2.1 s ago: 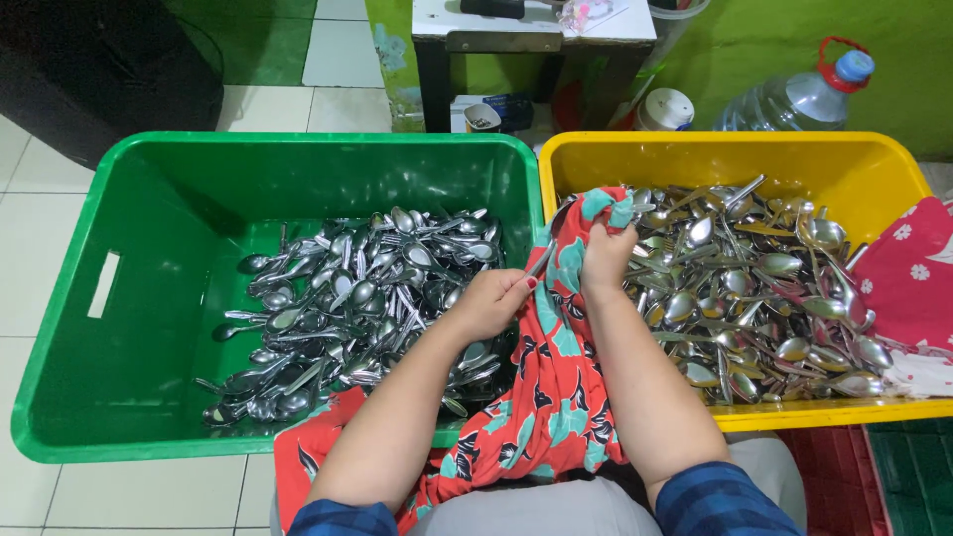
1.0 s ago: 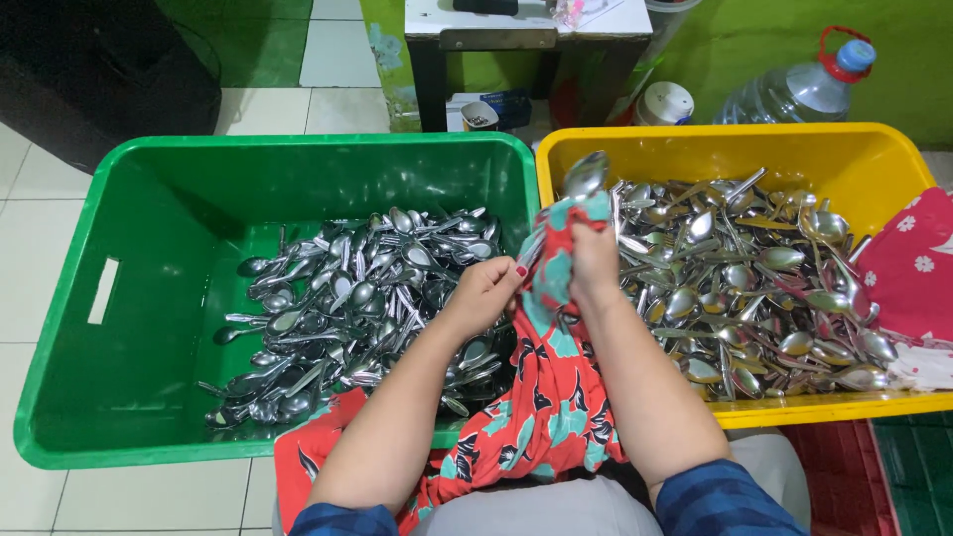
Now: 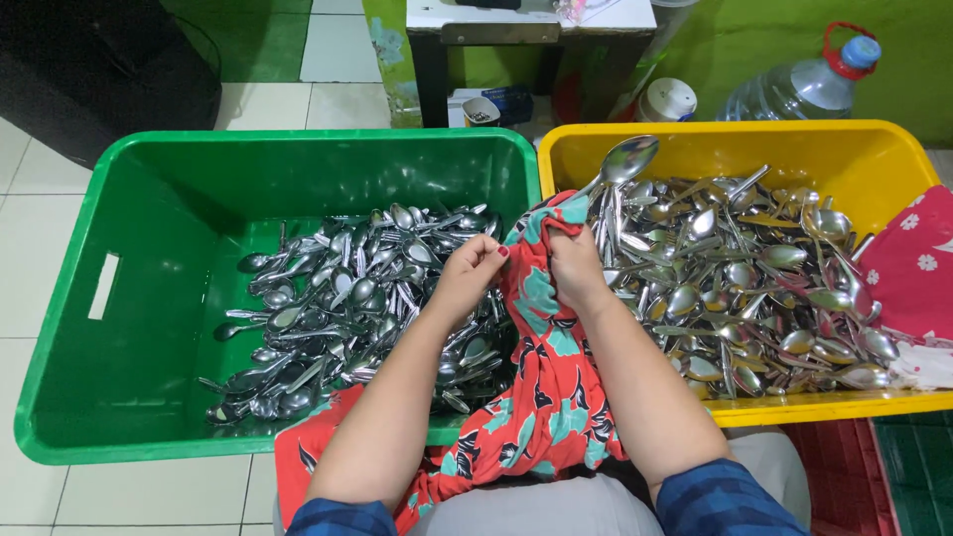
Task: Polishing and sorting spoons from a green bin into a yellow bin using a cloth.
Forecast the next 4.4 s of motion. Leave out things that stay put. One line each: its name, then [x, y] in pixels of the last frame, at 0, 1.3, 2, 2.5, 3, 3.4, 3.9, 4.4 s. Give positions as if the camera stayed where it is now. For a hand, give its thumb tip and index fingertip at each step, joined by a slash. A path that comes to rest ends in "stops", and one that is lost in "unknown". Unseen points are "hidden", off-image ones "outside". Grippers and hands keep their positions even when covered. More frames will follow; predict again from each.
red floral cloth: [548, 365] [542, 360] [551, 345] [543, 357] stops
metal spoon: hidden hidden hidden hidden hidden [417, 227] [482, 226] [523, 213]
left hand: [503, 250]/[503, 263] [525, 254]/[495, 231] [465, 281]/[430, 263] [448, 326]/[436, 323] [452, 259]/[463, 265] [376, 211]/[382, 191] [431, 220]/[441, 208] [485, 246]/[498, 253]
right hand: [547, 227]/[550, 237] [549, 236]/[563, 227] [614, 217]/[606, 244] [606, 197]/[577, 210] [562, 235]/[574, 245] [533, 230]/[547, 222] [524, 228]/[547, 227] [548, 218]/[563, 220]

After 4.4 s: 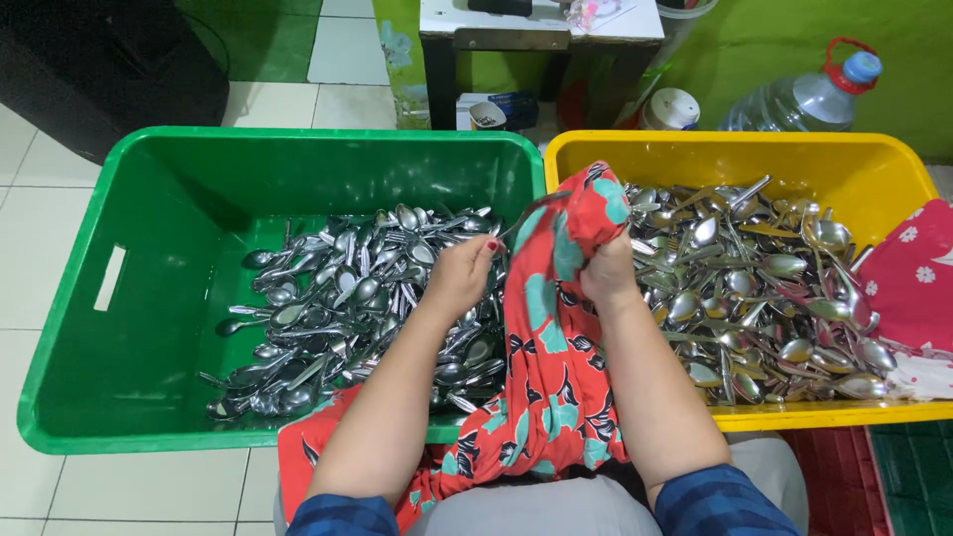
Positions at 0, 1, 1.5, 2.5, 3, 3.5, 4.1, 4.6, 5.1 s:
metal spoon: [530, 211] [533, 258] [533, 264] [543, 251] [536, 219] [578, 215] [562, 183] hidden hidden
left hand: [491, 244]/[503, 251] [522, 266]/[525, 295] [528, 271]/[527, 296] [529, 266]/[530, 291] [512, 265]/[529, 275] [529, 267]/[534, 258] [514, 255]/[508, 263] [424, 258]/[386, 243] [436, 310]/[402, 288]
right hand: [555, 216]/[571, 218] [574, 215]/[571, 231] [584, 213]/[577, 225] [581, 198]/[585, 204] [558, 211]/[564, 220] [584, 196]/[593, 208] [560, 217]/[572, 223] [573, 212]/[578, 212] [569, 212]/[570, 209]

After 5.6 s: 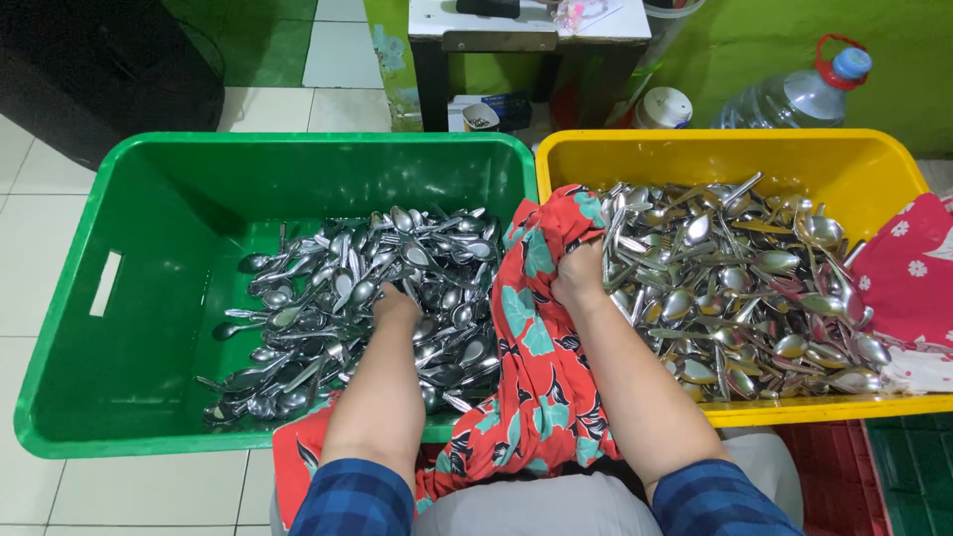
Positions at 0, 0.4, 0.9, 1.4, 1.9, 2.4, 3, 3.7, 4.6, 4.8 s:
metal spoon: hidden [438, 249] [488, 238] hidden hidden hidden [537, 254] hidden [522, 248] [531, 244]
left hand: [418, 313]/[386, 294] [435, 255]/[440, 258] [484, 247]/[485, 235] [503, 275]/[515, 262] [508, 266]/[513, 275] [516, 271]/[518, 279] [524, 273]/[524, 282] [509, 268]/[513, 278] stops
right hand: [565, 211]/[563, 205] [557, 215]/[558, 213] [532, 217]/[533, 226] [529, 229]/[534, 251] [547, 234]/[540, 237] [565, 214]/[558, 227] [605, 202]/[592, 228] [556, 222]/[551, 214] [549, 222]/[551, 208] [540, 227]/[542, 212]

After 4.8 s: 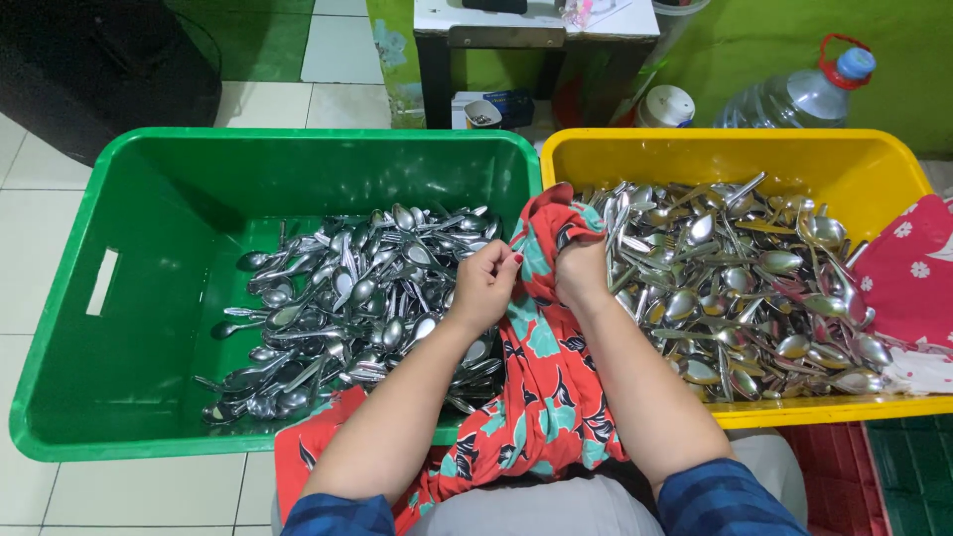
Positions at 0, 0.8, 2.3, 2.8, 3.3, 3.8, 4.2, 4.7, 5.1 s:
metal spoon: [537, 239] [576, 222] [599, 193] hidden hidden hidden hidden hidden hidden
metal spoon: hidden hidden hidden hidden hidden hidden hidden [428, 226] [482, 238]
left hand: [515, 259]/[517, 273] [523, 268]/[525, 252] [528, 266]/[520, 248] [514, 256]/[519, 262] [443, 234]/[413, 231] [431, 311]/[394, 292] [399, 303]/[390, 297] [430, 236]/[426, 205] [507, 240]/[494, 228]
right hand: [547, 222]/[549, 207] [606, 200]/[605, 212] [547, 228]/[548, 221] [559, 237]/[563, 232] [586, 233]/[601, 227] [560, 225]/[571, 201] [562, 230]/[572, 208] [534, 253]/[550, 224] [502, 269]/[506, 251]

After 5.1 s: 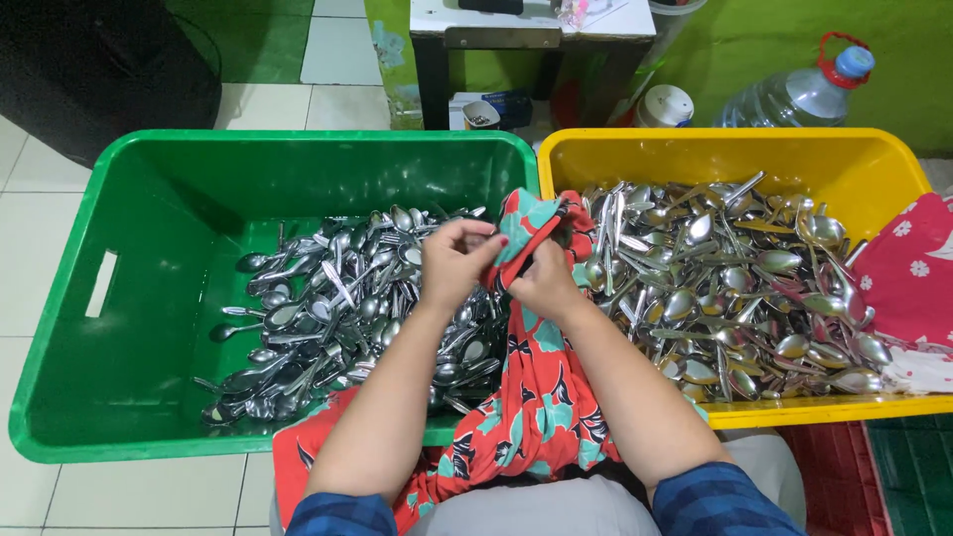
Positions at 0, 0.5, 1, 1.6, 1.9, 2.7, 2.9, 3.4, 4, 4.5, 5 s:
metal spoon: [479, 240] [519, 272] [525, 260] [546, 252] [549, 244] [537, 224] [544, 216] [576, 219] [538, 171] [556, 177] hidden
left hand: [504, 241]/[492, 229] [507, 244]/[508, 230] [526, 269]/[530, 288] [532, 270]/[533, 290] [526, 265]/[529, 287] [519, 264]/[531, 279] [521, 256]/[530, 270] [528, 261]/[530, 259] [531, 264]/[512, 270] [524, 260]/[505, 251] [420, 258]/[386, 244]
right hand: [500, 270]/[504, 252] [564, 232]/[557, 211] [555, 231]/[555, 204] [600, 199]/[610, 190] [604, 199]/[604, 200] [539, 229]/[543, 221] [548, 220]/[544, 217] [591, 215]/[592, 202] [533, 233]/[535, 223] [557, 222]/[544, 221] [591, 209]/[574, 206]

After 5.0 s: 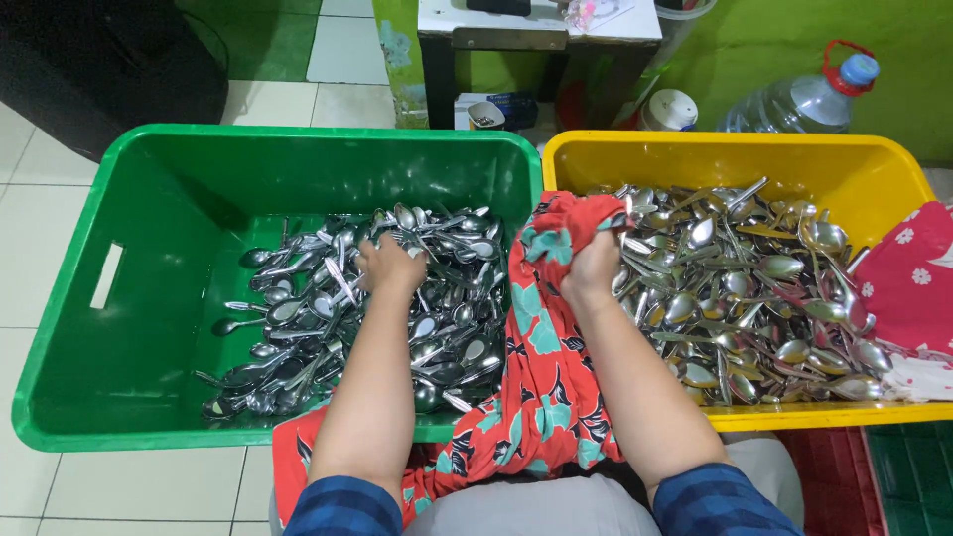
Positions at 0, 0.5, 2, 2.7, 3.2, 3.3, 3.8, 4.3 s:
metal spoon: hidden hidden hidden [498, 233] [536, 219] [544, 216] [556, 221] [547, 257]
left hand: [422, 254]/[388, 240] [439, 302]/[400, 278] [447, 275]/[443, 267] [501, 262]/[497, 214] [532, 260]/[530, 279] [529, 259]/[531, 274] [527, 265]/[527, 284] [535, 266]/[529, 288]
right hand: [594, 206]/[577, 203] [556, 233]/[557, 214] [561, 227]/[555, 216] [538, 238]/[529, 237] [564, 219]/[557, 210] [547, 240]/[545, 208] [554, 233]/[559, 210] [591, 201]/[608, 188]

